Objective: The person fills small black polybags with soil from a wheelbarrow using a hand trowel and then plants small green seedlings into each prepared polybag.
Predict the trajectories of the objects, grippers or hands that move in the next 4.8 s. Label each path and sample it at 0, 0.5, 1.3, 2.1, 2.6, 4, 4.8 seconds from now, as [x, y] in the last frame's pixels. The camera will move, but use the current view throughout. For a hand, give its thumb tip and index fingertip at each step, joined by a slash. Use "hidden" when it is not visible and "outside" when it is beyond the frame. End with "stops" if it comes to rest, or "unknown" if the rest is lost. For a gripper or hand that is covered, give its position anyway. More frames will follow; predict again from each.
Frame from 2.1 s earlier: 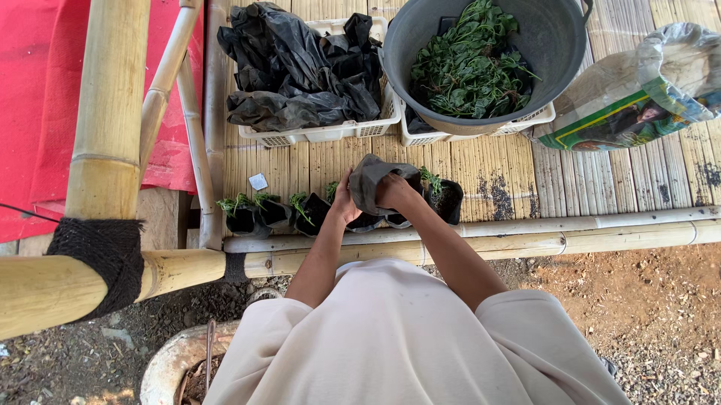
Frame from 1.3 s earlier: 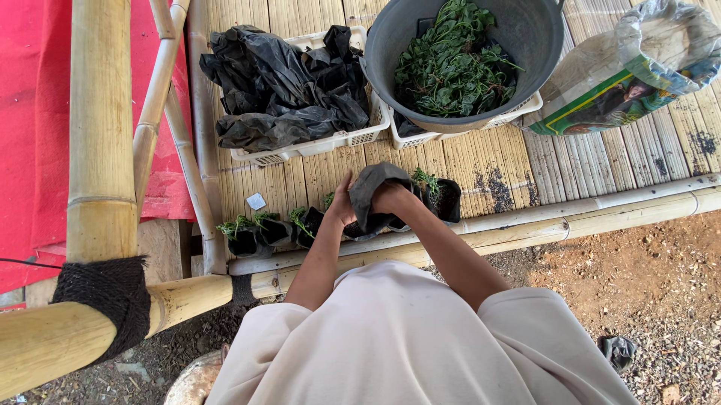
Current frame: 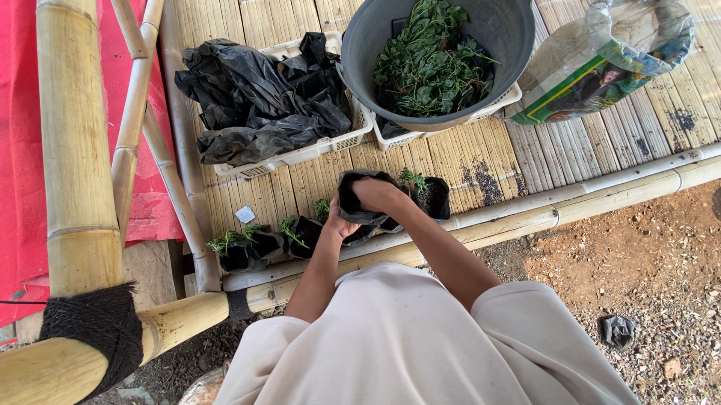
small black polybag: [363, 195] [369, 188] [364, 192] [381, 203] [422, 229] [421, 240] [456, 243]
left hand: [338, 183]/[365, 188] [329, 183]/[363, 184] [342, 184]/[367, 184] [351, 191]/[384, 198] [389, 211]/[419, 216] [399, 220]/[424, 229] [438, 217]/[462, 235]
right hand: [359, 198]/[357, 197] [362, 192]/[360, 185] [365, 206]/[360, 200] [379, 218]/[372, 211] [415, 232]/[405, 219] [410, 244]/[407, 231] [445, 237]/[441, 231]

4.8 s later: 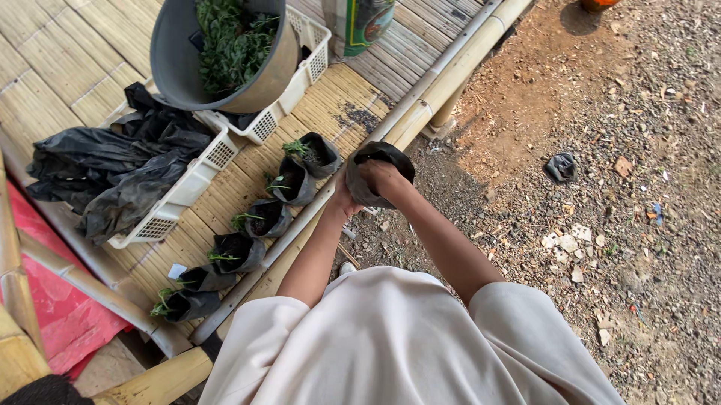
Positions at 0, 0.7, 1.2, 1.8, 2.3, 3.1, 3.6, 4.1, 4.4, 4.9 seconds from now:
small black polybag: [375, 173] [441, 216] [471, 178] [476, 120] [448, 101] [424, 79] [390, 20] [357, 32] [354, 32] [367, 66]
metal hand trowel with yellow handle: hidden hidden hidden hidden hidden hidden hidden [382, 23] [374, 19] outside
left hand: [345, 162]/[375, 165] [424, 186]/[442, 192] [437, 164]/[467, 179] [456, 115]/[479, 115] [424, 93]/[445, 94] [396, 92]/[410, 82] [365, 51]/[373, 35] [336, 39]/[344, 22] [334, 35]/[345, 24] [344, 75]/[355, 57]
right hand: [363, 174]/[359, 173] [427, 211]/[425, 206] [462, 175]/[455, 170] [480, 138]/[479, 136] [447, 106]/[448, 106] [439, 75]/[430, 71] outside [394, 18]/[393, 16] [395, 15]/[388, 16] outside

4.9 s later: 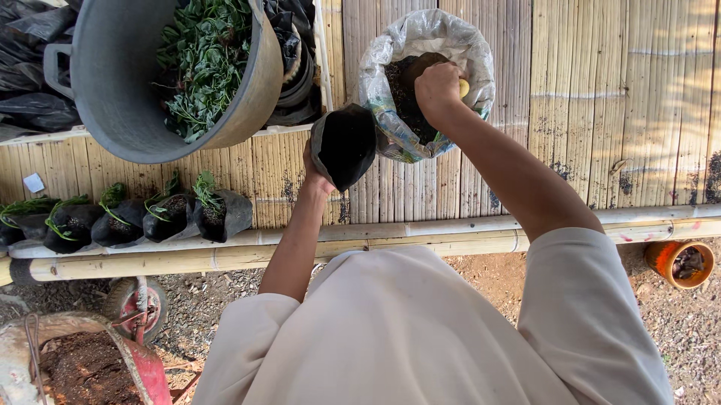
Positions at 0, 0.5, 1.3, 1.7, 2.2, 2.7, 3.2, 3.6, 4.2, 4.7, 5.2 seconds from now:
small black polybag: [344, 146] [355, 153] [357, 143] [356, 130] [359, 150] [371, 154] [374, 155] [376, 160] [377, 160] [361, 154] [369, 166]
metal hand trowel with yellow handle: [429, 70] [405, 106] [412, 103] [417, 92] [423, 97] [437, 105] [428, 115] [438, 116] [456, 118] [440, 156] [414, 195]
left hand: [309, 136]/[340, 126] [324, 137]/[353, 129] [322, 135]/[351, 124] [320, 130]/[346, 115] [326, 149]/[357, 140] [336, 153]/[367, 143] [335, 154]/[366, 142] [338, 155]/[369, 146] [338, 151]/[373, 142] [326, 153]/[357, 137] [333, 154]/[358, 142]
right hand: [435, 91]/[439, 85] [430, 121]/[430, 121] [439, 111]/[442, 114] [434, 97]/[451, 109] [444, 101]/[464, 118] [462, 112]/[478, 131] [461, 137]/[462, 149] [479, 132]/[480, 149] [494, 130]/[509, 147] [489, 177]/[501, 179] [446, 190]/[477, 205]

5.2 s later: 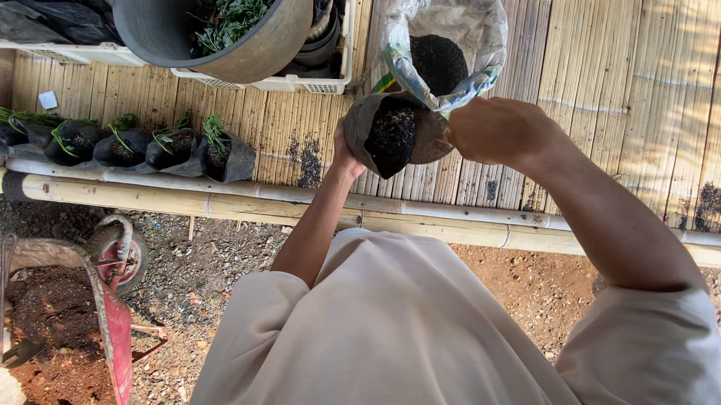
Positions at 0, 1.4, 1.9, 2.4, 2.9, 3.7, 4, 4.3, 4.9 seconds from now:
small black polybag: [377, 134] [371, 122] [363, 120] [349, 128] [343, 189] [296, 382] [251, 395] [208, 400] [150, 374]
metal hand trowel with yellow handle: [422, 134] [405, 127] [405, 124] [394, 138] [369, 179] outside outside outside outside
left hand: [345, 116]/[370, 109] [340, 117]/[366, 109] [336, 118]/[364, 108] [322, 131]/[348, 115] [313, 190]/[338, 168] outside/[275, 362] outside/[242, 383] outside/[190, 389] [125, 400]/[135, 367]
right hand: [452, 131]/[480, 148] [442, 140]/[454, 158] [464, 138]/[473, 156] [438, 157]/[459, 170] [421, 206]/[428, 203] [295, 398]/[302, 377] outside/[251, 395] outside/[183, 404] [81, 392]/[95, 376]

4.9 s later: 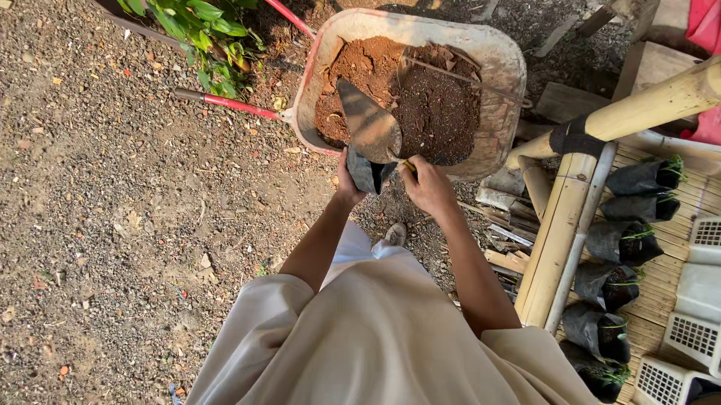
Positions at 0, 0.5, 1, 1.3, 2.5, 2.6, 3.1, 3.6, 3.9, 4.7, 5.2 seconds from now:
small black polybag: [367, 170] [384, 148] [388, 194] [383, 205] [373, 199] [372, 196] [368, 177] [367, 165] [356, 165] [359, 176] [359, 181]
metal hand trowel with yellow handle: [371, 126] [426, 105] [413, 168] [435, 168] [425, 196] [424, 196] [425, 168] [398, 155] [390, 150] [416, 148] [413, 182]
left hand: [344, 148]/[372, 145] [359, 133]/[382, 131] [374, 167]/[390, 174] [366, 179]/[383, 185] [354, 178]/[372, 178] [350, 177]/[370, 177] [347, 164]/[366, 168] [351, 153]/[365, 156] [337, 148]/[352, 148] [340, 158]/[355, 161] [345, 159]/[356, 160]
right hand: [399, 169]/[408, 171] [450, 141]/[451, 145] [438, 199]/[443, 203] [450, 199]/[452, 202] [433, 203]/[436, 208] [436, 205]/[440, 208] [448, 192]/[455, 196] [412, 173]/[413, 178] [411, 172]/[416, 164] [417, 168]/[423, 170] [412, 182]/[417, 191]

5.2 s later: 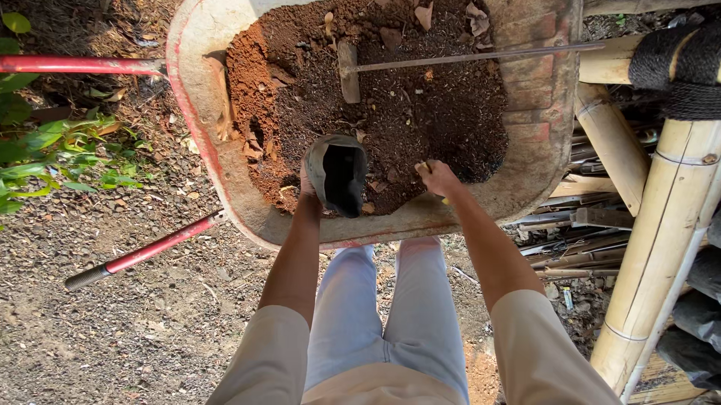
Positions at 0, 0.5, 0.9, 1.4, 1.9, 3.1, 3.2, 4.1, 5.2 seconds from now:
small black polybag: [337, 173] [337, 148] [318, 135] [311, 123] [311, 130] [300, 161] [302, 160] [339, 165] [336, 181]
metal hand trowel with yellow handle: [419, 165] [428, 142] [413, 141] [349, 128] [363, 115] [411, 124] [408, 126] [416, 167] [430, 164]
left hand: [311, 143]/[329, 140] [306, 128]/[329, 125] [275, 122]/[306, 117] [268, 106]/[310, 100] [276, 110]/[308, 104] [267, 141]/[285, 130] [271, 145]/[292, 135] [301, 152]/[334, 147] [305, 164]/[332, 159]
right hand: [418, 166]/[426, 177] [447, 159]/[457, 173] [452, 160]/[463, 174] [362, 141]/[393, 152] [410, 142]/[429, 158] [416, 142]/[426, 152] [410, 147]/[422, 159] [450, 193]/[468, 207] [449, 207]/[469, 223]

